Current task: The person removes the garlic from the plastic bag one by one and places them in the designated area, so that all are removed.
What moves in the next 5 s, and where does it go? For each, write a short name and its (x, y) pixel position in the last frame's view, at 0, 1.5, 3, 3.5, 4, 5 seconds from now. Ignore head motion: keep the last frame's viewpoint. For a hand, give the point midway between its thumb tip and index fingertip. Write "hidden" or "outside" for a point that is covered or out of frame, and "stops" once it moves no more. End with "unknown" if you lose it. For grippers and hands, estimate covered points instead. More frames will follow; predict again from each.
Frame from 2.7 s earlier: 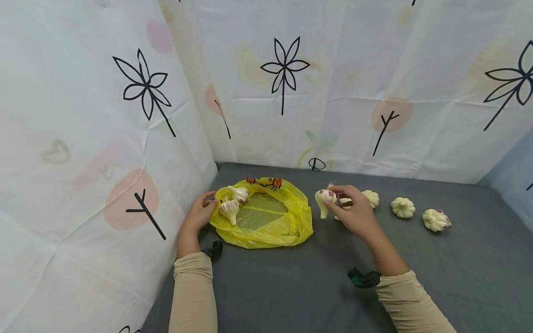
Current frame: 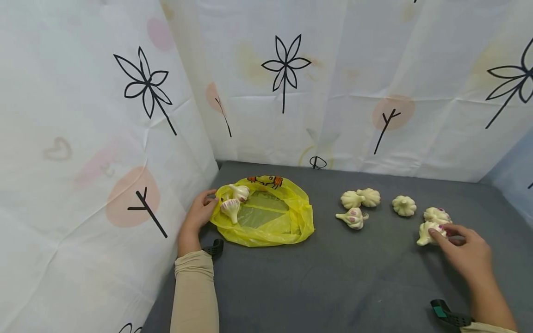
white garlic bulb with purple spots: (430, 233) (440, 239) hidden (441, 237) stops
right hand: (438, 231) (449, 236) (403, 205) (370, 195) (344, 182) (284, 184)

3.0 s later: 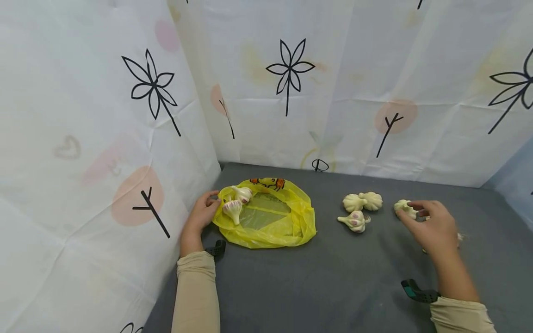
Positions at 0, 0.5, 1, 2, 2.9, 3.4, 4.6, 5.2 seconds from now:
right hand: (405, 209) (372, 198) (346, 184) (287, 186) (249, 201) (238, 207) (231, 209) (235, 209)

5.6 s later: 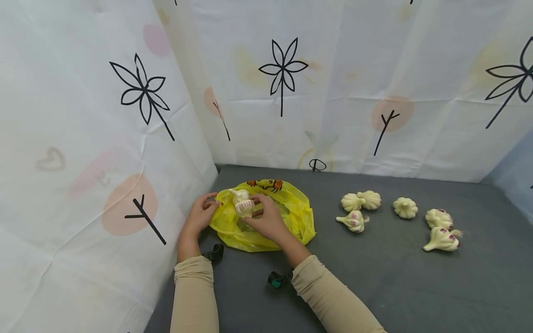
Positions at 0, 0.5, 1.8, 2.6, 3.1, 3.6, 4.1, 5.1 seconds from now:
white garlic bulb with purple stripes: (244, 207) (260, 203) (321, 202) (366, 195) (376, 208) (378, 215) (383, 218) (375, 220)
right hand: (244, 209) (259, 205) (323, 204) (368, 197) (378, 210) (380, 216) (384, 219) (378, 220)

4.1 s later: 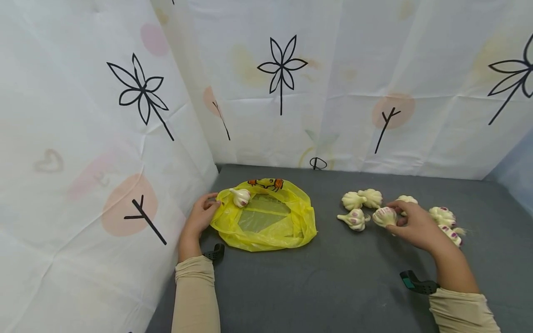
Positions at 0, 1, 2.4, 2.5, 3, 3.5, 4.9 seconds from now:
white garlic bulb with purple stripes: (384, 216) (376, 218) (370, 215) stops
right hand: (385, 217) (379, 219) (375, 224) (374, 225) (374, 220) stops

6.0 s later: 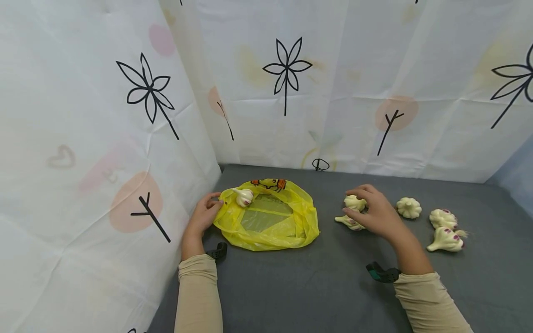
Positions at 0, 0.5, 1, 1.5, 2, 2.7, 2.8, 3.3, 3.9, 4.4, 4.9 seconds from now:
right hand: (344, 204) (321, 200) (296, 199) (275, 198) (258, 196) (245, 198) (244, 198) (243, 198) (243, 200) (242, 200) (249, 197)

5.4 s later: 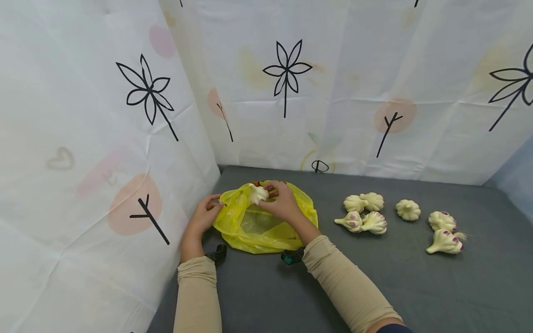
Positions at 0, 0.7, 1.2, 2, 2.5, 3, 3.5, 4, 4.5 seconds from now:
white garlic bulb: (258, 194) (278, 192) (300, 196) (329, 202) (347, 203) (366, 202) (378, 201) (393, 203) (404, 209)
right hand: (258, 196) (280, 195) (302, 199) (333, 206) (352, 207) (371, 206) (385, 205) (398, 206) (409, 213)

